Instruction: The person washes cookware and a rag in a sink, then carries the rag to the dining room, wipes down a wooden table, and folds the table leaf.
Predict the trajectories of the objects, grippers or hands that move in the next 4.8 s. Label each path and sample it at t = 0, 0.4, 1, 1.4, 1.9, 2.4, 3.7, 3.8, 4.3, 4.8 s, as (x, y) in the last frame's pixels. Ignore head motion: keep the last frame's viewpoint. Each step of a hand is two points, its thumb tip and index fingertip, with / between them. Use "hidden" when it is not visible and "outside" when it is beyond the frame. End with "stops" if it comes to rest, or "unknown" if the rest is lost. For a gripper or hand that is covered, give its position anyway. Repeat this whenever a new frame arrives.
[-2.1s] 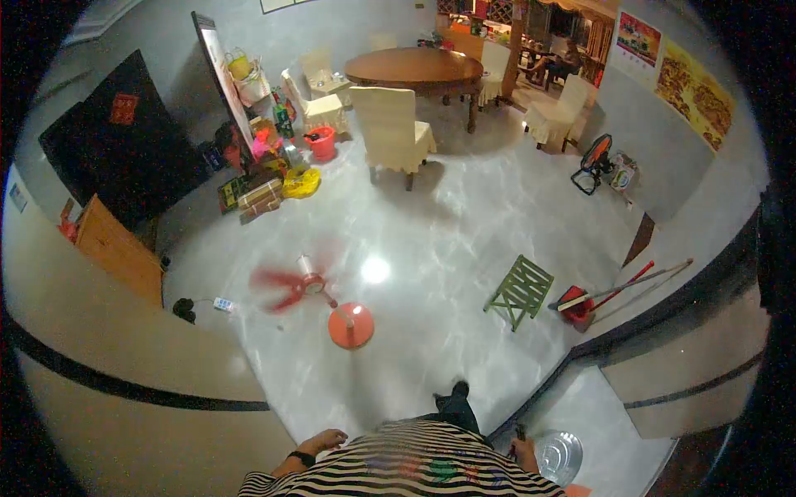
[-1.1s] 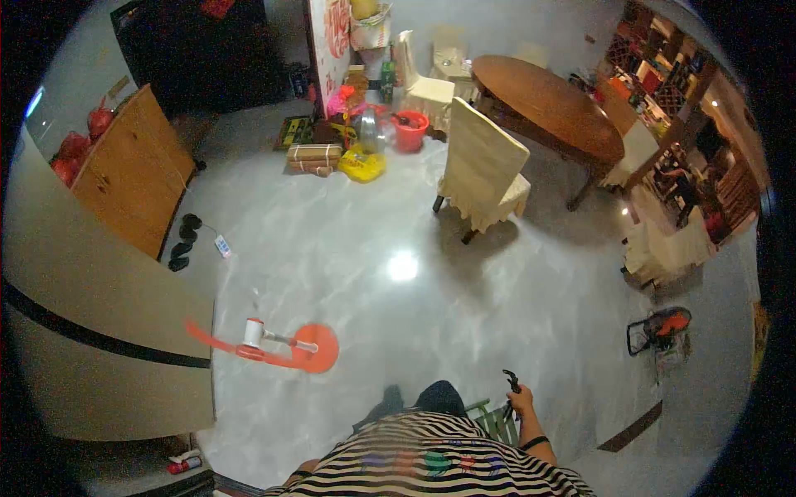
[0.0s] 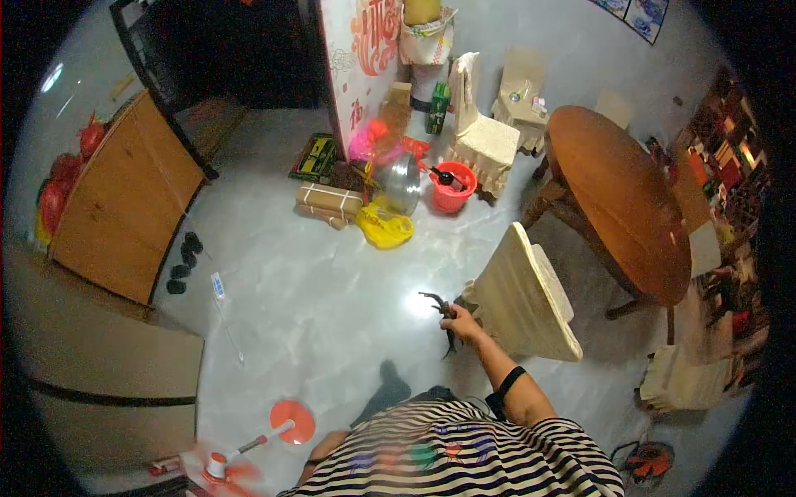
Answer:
dark vegetable scraps: (445, 318) (452, 221) (473, 183) (468, 153) hidden hidden hidden hidden hidden hidden
left hand: (346, 433)/(348, 432) (334, 337)/(333, 340) (346, 237)/(348, 240) (357, 170)/(356, 175) (368, 167)/(366, 173) (396, 156)/(395, 162) (463, 202)/(461, 205) (461, 204)/(458, 207) (460, 204)/(457, 206) (431, 203)/(428, 206)
right hand: (440, 322)/(441, 312) (447, 223)/(449, 218) (473, 176)/(472, 178) (471, 146)/(471, 151) (480, 194)/(482, 197) (500, 186)/(502, 187) (521, 216)/(522, 218) (522, 216)/(523, 218) (515, 215)/(516, 216) (476, 218)/(475, 218)

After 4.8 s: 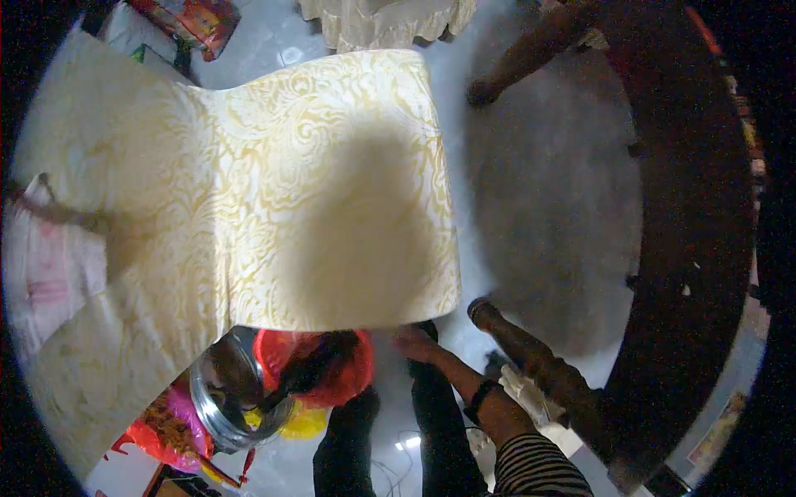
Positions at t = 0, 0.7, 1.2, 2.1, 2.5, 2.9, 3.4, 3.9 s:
left hand: (322, 463)/(320, 456) outside outside outside unknown
right hand: (398, 348)/(396, 342) (332, 387)/(325, 375) (424, 496)/(432, 489) outside outside outside outside outside

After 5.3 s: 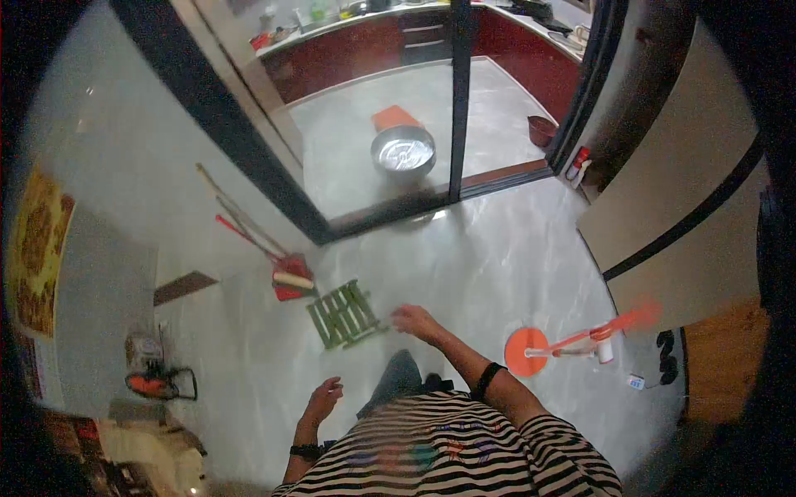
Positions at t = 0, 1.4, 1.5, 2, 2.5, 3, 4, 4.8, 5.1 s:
left hand: (339, 390)/(338, 379) (491, 122)/(491, 125) (493, 119)/(493, 123) (490, 92)/(486, 96) (449, 64)/(444, 68) (407, 38)/(403, 40) (330, 28)/(328, 30) (307, 29)/(306, 31) (307, 27)/(307, 29)
right hand: (393, 321)/(390, 316) (550, 127)/(550, 127) (554, 132)/(554, 132) (552, 104)/(551, 104) (494, 67)/(492, 67) (498, 80)/(499, 79) (361, 19)/(359, 20) (330, 33)/(330, 35) (330, 38)/(330, 38)

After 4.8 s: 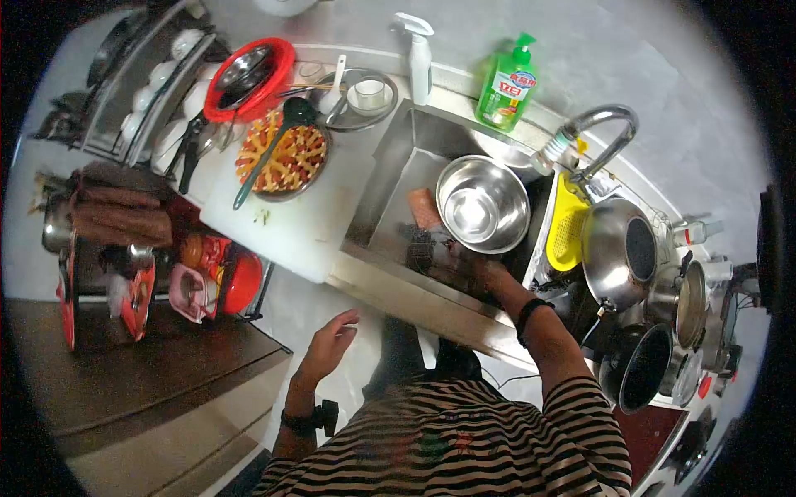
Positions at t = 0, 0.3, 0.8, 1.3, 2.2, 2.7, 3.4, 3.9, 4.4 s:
white rag with pink trim: (458, 252) (454, 258) (473, 257) (486, 222) (497, 210) (509, 230) (502, 491) outside outside
left hand: (352, 333)/(354, 313) (379, 270)/(386, 255) (464, 240)/(476, 261) (482, 201)/(500, 220) (514, 219)/(510, 218) (507, 251)/(507, 230) (498, 469)/(521, 459) outside outside
right hand: (472, 271)/(471, 259) (468, 249)/(471, 237) (480, 259)/(476, 245) (498, 204)/(495, 204) (494, 172)/(490, 174) (528, 210)/(526, 211) (508, 491)/(512, 487) outside outside

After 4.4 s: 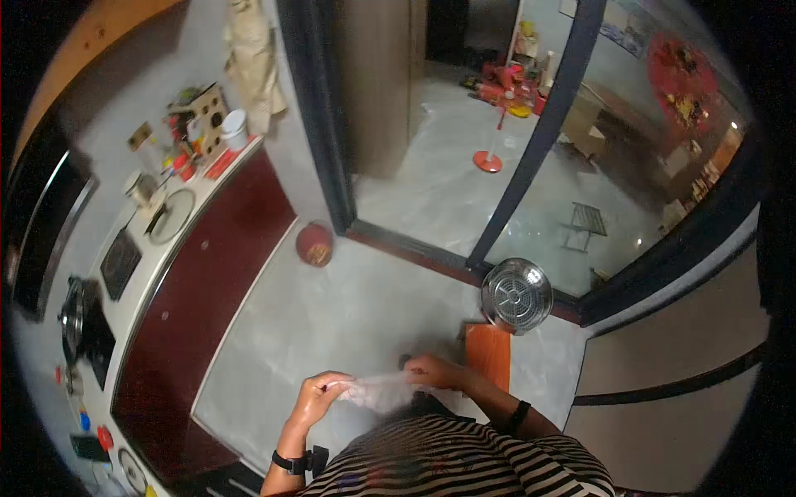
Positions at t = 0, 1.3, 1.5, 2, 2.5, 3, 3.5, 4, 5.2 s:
white rag with pink trim: (378, 391) (448, 109) (459, 103) (508, 108) (582, 141) (609, 128) (601, 108) (610, 102) (609, 112)
left hand: (345, 385)/(350, 381) (440, 103)/(442, 110) (451, 96)/(450, 104) (516, 98)/(517, 104) (578, 129)/(576, 135) (599, 121)/(600, 127) (607, 112)/(604, 112) (613, 104)/(613, 103) (612, 115)/(610, 112)
right hand: (404, 380)/(404, 377) (459, 113)/(461, 115) (474, 107)/(476, 110) (521, 118)/(520, 120) (584, 153)/(578, 151) (606, 123)/(605, 127) (622, 146)/(623, 148) (625, 131)/(625, 132) (653, 166)/(653, 167)

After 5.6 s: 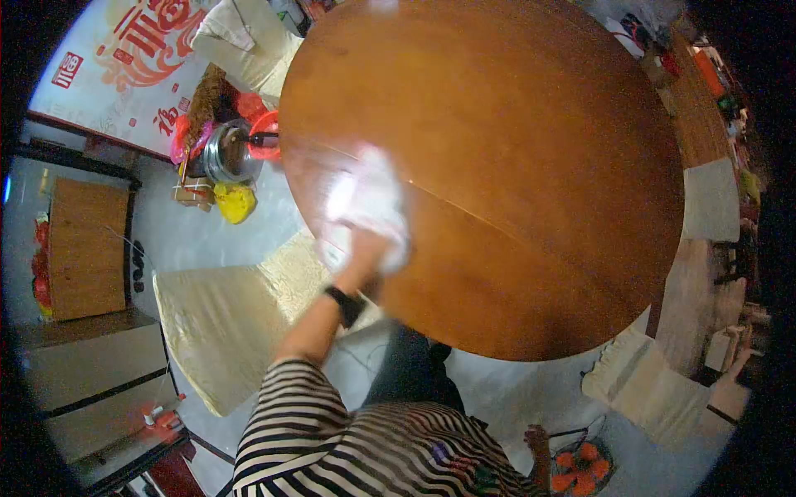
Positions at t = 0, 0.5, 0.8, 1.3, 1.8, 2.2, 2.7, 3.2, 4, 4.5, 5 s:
white rag with pink trim: (367, 209) (353, 159) (331, 147) (424, 155) (506, 173) (496, 265) (616, 313) (617, 188) (668, 190) (609, 261) (672, 158)
left hand: (388, 237)/(385, 230) (349, 158)/(348, 137) (340, 147)/(334, 130) (406, 158)/(412, 135) (516, 190)/(515, 180) (489, 265)/(489, 246) (611, 318)/(623, 302) (623, 195)/(621, 179) (673, 197)/(670, 183) (612, 246)/(599, 245) (674, 164)/(670, 152)
right hand: (526, 431)/(528, 425) (548, 385)/(551, 377) (540, 387)/(544, 378) (544, 387)/(545, 382) (530, 398)/(530, 392) (551, 416)/(551, 410) (569, 414)/(567, 410) (623, 410)/(620, 406) (672, 325)/(668, 323) (686, 264)/(683, 262) (685, 158)/(683, 146)

